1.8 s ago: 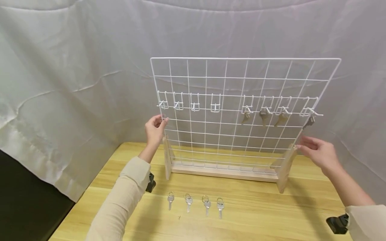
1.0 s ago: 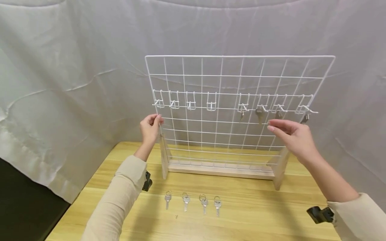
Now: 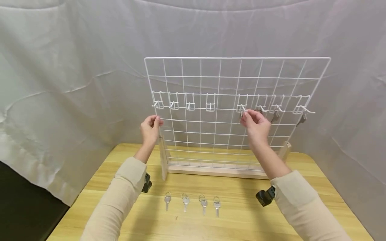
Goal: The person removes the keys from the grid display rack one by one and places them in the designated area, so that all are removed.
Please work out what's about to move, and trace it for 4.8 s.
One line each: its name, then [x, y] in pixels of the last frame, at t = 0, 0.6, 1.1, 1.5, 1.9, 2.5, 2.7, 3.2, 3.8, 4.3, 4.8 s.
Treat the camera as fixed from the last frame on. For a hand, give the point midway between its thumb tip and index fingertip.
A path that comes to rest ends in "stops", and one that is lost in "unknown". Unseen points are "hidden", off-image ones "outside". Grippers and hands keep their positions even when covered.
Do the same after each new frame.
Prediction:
silver key with ring: [242, 114] [238, 114] [240, 120] [241, 122] [238, 140] [234, 172] [233, 181] [232, 201] [232, 206] stops
right hand: [244, 111] [242, 112] [246, 116] [249, 118] [245, 136] [239, 169] [237, 177] [236, 196] [235, 202] [234, 203] [240, 196]

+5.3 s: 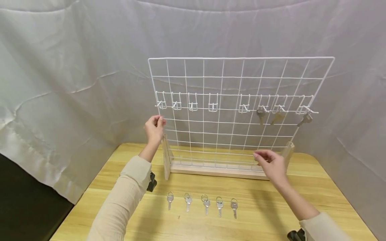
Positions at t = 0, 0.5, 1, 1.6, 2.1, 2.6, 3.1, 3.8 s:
silver key with ring: [261, 114] [261, 114] [261, 114] [258, 115] [261, 118] [264, 121] [263, 133] [259, 170]
right hand: [255, 154] [265, 124] [265, 113] [262, 111] [264, 112] [268, 113] [268, 126] [262, 163]

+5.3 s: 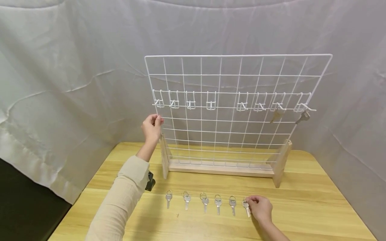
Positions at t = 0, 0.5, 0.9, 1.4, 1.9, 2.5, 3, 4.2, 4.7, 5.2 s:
right hand: [248, 200] [249, 201] [249, 201] [251, 202] [256, 191] [269, 142] [279, 121] [280, 113] [280, 116] [283, 115]

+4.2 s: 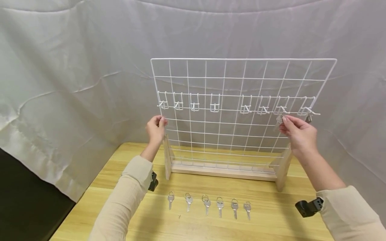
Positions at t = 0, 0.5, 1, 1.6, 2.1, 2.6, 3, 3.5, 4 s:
silver key with ring: [279, 121] [279, 123] [283, 124] [277, 146] [266, 182] [260, 205] [260, 211] stops
right hand: [283, 117] [283, 119] [287, 119] [281, 142] [267, 177] [264, 200] [262, 206] stops

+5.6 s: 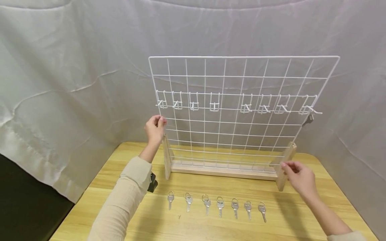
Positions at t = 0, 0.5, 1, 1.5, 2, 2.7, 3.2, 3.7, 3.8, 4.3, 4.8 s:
silver key with ring: [309, 119] [309, 119] [310, 117] [306, 119] [311, 123] [321, 123] [317, 138] [298, 168] [294, 173] [278, 201] [275, 212]
right hand: [284, 164] [318, 129] [316, 113] [309, 116] [315, 116] [326, 118] [322, 133] [302, 163] [297, 170] [282, 197] [277, 207]

